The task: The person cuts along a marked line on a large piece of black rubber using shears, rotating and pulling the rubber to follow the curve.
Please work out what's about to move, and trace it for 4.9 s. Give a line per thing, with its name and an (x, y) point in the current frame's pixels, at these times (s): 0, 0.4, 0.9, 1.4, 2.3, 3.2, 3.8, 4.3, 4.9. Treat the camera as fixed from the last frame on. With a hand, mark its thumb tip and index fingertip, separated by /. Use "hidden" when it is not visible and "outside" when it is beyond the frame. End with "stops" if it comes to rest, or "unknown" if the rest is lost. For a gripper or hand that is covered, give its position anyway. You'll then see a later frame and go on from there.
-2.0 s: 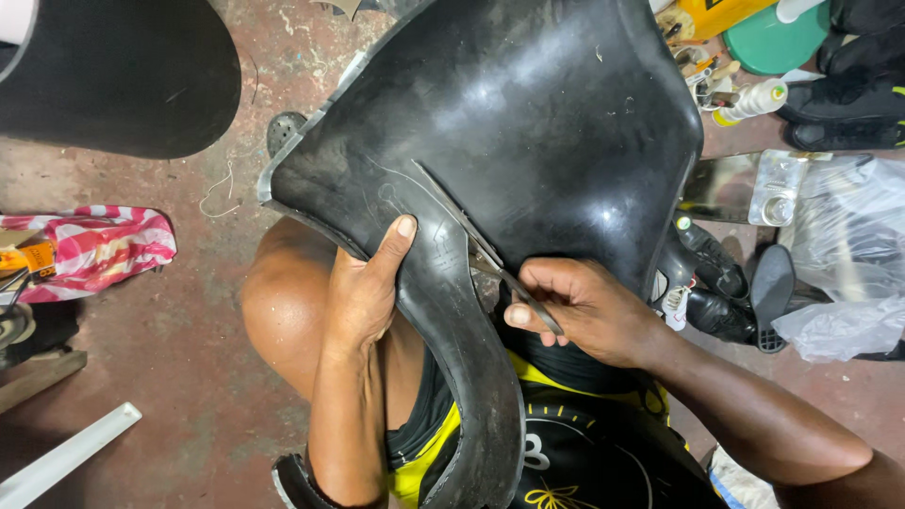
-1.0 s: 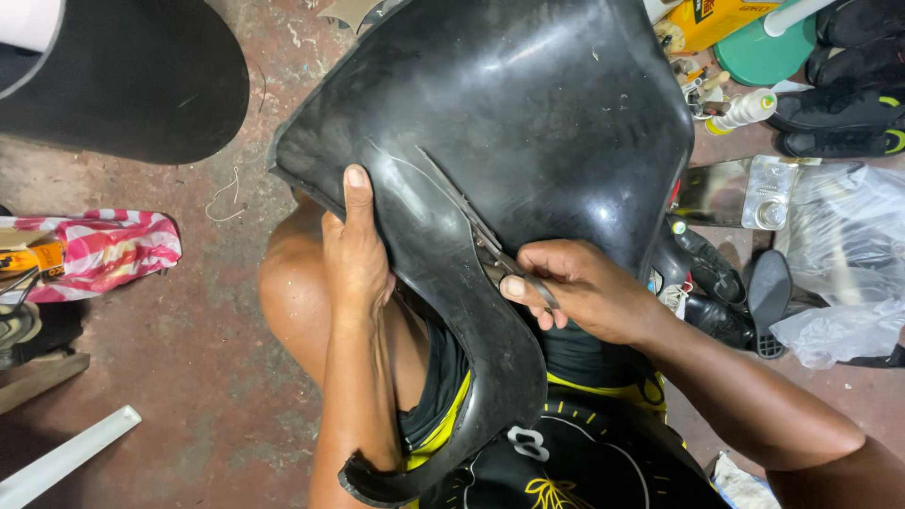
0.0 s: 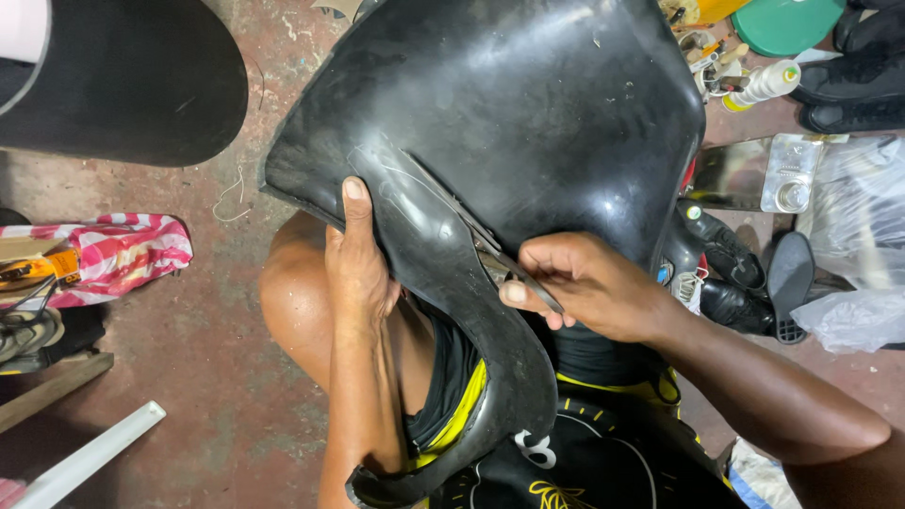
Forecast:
large black rubber sheet: (495, 148) (494, 147) (494, 144) (496, 145) (494, 144) (487, 152) (473, 146) (472, 151) (502, 153)
metal shears: (485, 238) (487, 240) (486, 233) (495, 239) (496, 239) (492, 237) (478, 234) (485, 233) (503, 223)
left hand: (347, 185)/(378, 166) (340, 185)/(366, 167) (352, 185)/(380, 166) (351, 189)/(377, 171) (357, 193)/(388, 170) (360, 195)/(391, 167) (358, 195)/(396, 178) (356, 194)/(397, 178) (353, 164)/(405, 165)
right hand: (504, 293)/(525, 310) (509, 302)/(538, 305) (506, 297)/(536, 305) (524, 304)/(558, 303) (523, 304)/(553, 300) (525, 305)/(551, 303) (514, 297)/(540, 297) (527, 300)/(543, 296) (543, 280)/(559, 291)

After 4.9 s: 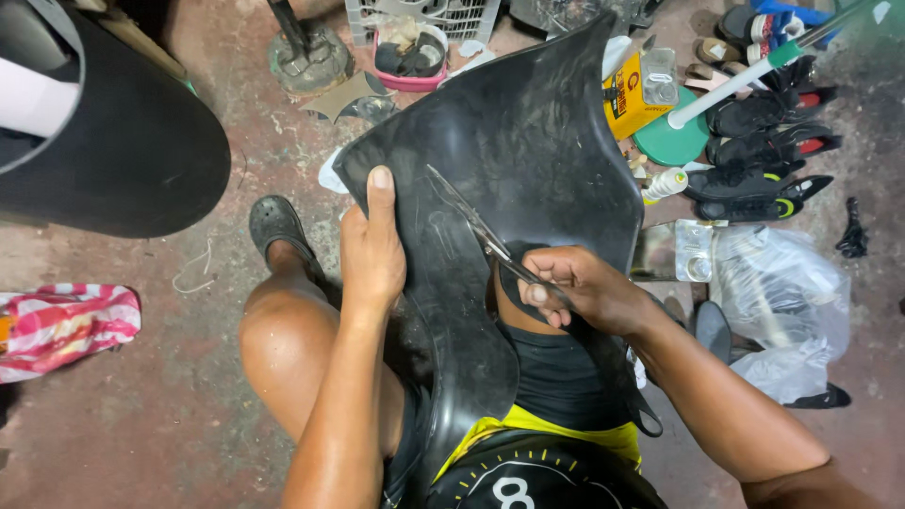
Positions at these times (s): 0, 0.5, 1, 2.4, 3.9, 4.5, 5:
large black rubber sheet: (495, 184) (489, 179) (490, 174) (543, 198) (545, 192) (542, 196) (538, 199)
metal shears: (492, 242) (493, 240) (508, 250) (503, 264) (510, 251) (507, 255) (503, 256)
left hand: (379, 175)/(412, 191) (385, 168)/(414, 170) (392, 159)/(424, 188) (418, 181)/(440, 190) (424, 176)/(439, 188) (418, 178)/(439, 190) (415, 180)/(439, 190)
right hand: (524, 290)/(537, 303) (523, 286)/(537, 298) (528, 277)/(537, 286) (541, 302)/(571, 303) (529, 302)/(552, 313) stops

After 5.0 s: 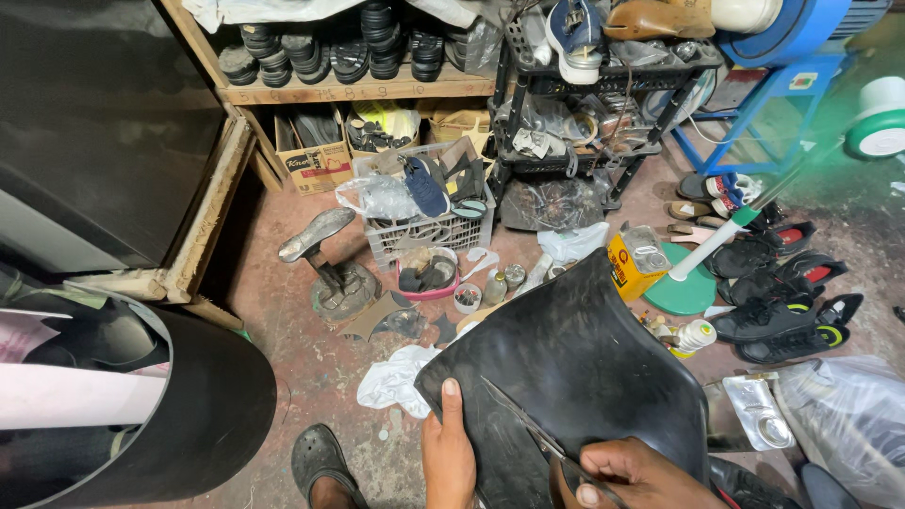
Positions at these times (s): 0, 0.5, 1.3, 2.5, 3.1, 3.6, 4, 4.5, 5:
large black rubber sheet: (559, 375) (561, 370) (546, 370) (515, 350) (490, 331) (528, 337) (485, 367) (466, 361) (463, 358)
metal shears: (543, 438) (544, 434) (535, 433) (543, 363) (530, 320) (532, 414) (483, 413) (476, 420) (472, 425)
left hand: (446, 383)/(469, 382) (445, 380)/(470, 381) (438, 381)/(460, 379) (417, 385)/(444, 381) (425, 392)/(450, 389) (431, 388)/(434, 371) (380, 410)/(409, 395) (392, 402)/(407, 384) (390, 406)/(403, 386)
right hand: (577, 491)/(616, 493) (574, 488)/(617, 489) (573, 485)/(609, 493) (557, 394)/(574, 402) (549, 360)/(567, 370) (546, 426)/(570, 443) (521, 460)/(545, 471) (508, 469)/(525, 481) (499, 479)/(512, 486)

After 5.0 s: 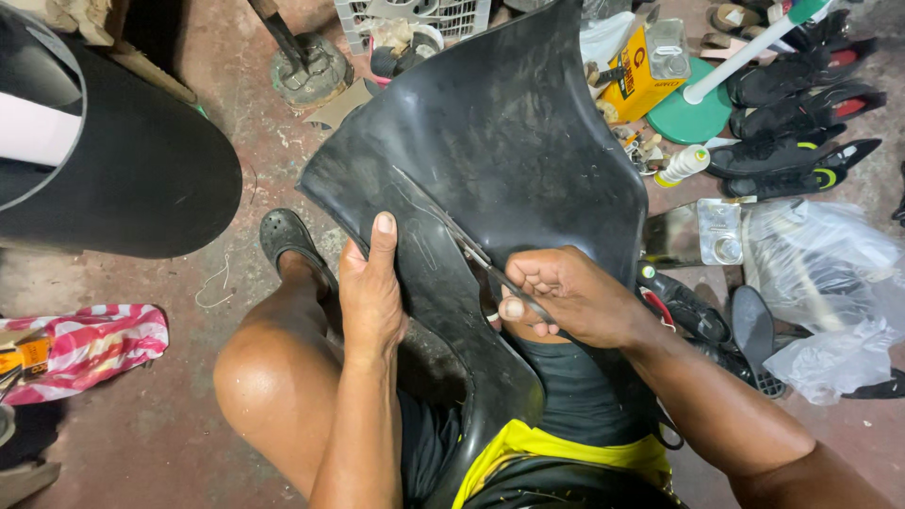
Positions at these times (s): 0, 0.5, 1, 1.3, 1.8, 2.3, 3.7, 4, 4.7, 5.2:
large black rubber sheet: (474, 177) (475, 177) (471, 180) (468, 178) (464, 181) (458, 182) (446, 182) stops
metal shears: (475, 252) (477, 254) (474, 247) (471, 243) (469, 246) (468, 243) (453, 234) (456, 231) (446, 226) (445, 228)
left hand: (380, 219)/(397, 203) (379, 220)/(400, 208) (386, 225)/(398, 206) (384, 224)/(401, 211) (378, 226)/(397, 215) (380, 227)/(398, 215) (378, 225)/(393, 218) (372, 224)/(390, 218) (373, 223)/(395, 217) (360, 224)/(386, 218)
right hand: (500, 308)/(511, 318) (504, 315)/(515, 322) (506, 306)/(525, 312) (512, 302)/(529, 305) (514, 307)/(529, 306) (512, 296)/(529, 295) (498, 284)/(517, 283) (500, 291)/(526, 282) (484, 280)/(503, 275) (481, 291)/(508, 282)

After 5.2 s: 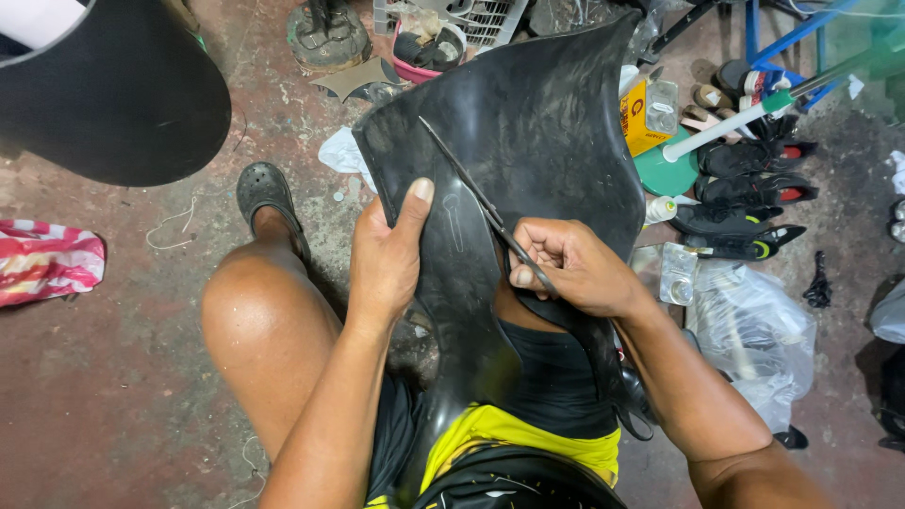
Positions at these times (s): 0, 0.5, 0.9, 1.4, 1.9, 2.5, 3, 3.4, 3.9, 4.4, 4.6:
large black rubber sheet: (502, 163) (507, 166) (506, 167) (505, 169) (505, 168) (511, 168) (508, 170) (512, 171) (509, 151) (540, 163) (497, 185)
metal shears: (489, 211) (488, 214) (489, 213) (483, 215) (476, 203) (479, 199) (471, 203) (479, 196) (487, 193) (540, 255) (498, 240)
left hand: (419, 182)/(437, 186) (420, 186)/(441, 198) (419, 185)/(440, 198) (418, 187)/(439, 193) (417, 189)/(439, 196) (421, 192)/(442, 195) (415, 191)/(439, 195) (425, 198)/(444, 196) (415, 179)/(439, 188) (460, 193)/(412, 223) (433, 182)/(429, 223)
right hand: (509, 277)/(533, 276) (506, 275)/(519, 273) (501, 276)/(526, 275) (498, 274)/(518, 277) (498, 266)/(513, 272) (497, 253)/(501, 265) (493, 263)/(507, 269) (504, 248)/(499, 261) (508, 260)/(515, 267) (591, 357)/(569, 328) (551, 312)/(549, 303)

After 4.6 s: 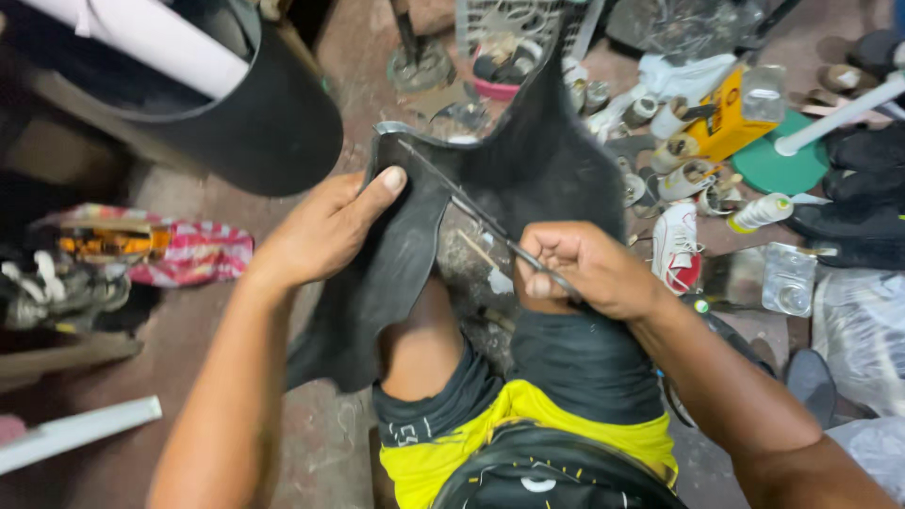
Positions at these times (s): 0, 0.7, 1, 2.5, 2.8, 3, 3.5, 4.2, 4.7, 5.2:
large black rubber sheet: (474, 170) (432, 175) (433, 176) (403, 191) (395, 199) (394, 198) (386, 204) (398, 206) (380, 229) (376, 233)
metal shears: (484, 222) (497, 207) (498, 211) (463, 219) (482, 232) (461, 219) (457, 219) (461, 222) (445, 242) (452, 250)
left hand: (411, 169)/(418, 208) (445, 270)/(449, 237) (427, 230)/(434, 208) (390, 240)/(394, 223) (385, 245)/(395, 226) (389, 246)/(407, 231) (374, 248)/(387, 232) (405, 232)/(407, 224) (383, 246)/(383, 236) (384, 255)/(380, 243)
right hand: (532, 287)/(536, 281) (537, 261)/(537, 256) (526, 263)/(529, 256) (500, 282)/(508, 274) (506, 309)/(534, 272) (490, 284)/(501, 260) (495, 292)/(514, 272) (495, 290)/(517, 266) (484, 299)/(498, 280) (493, 297)/(518, 276)

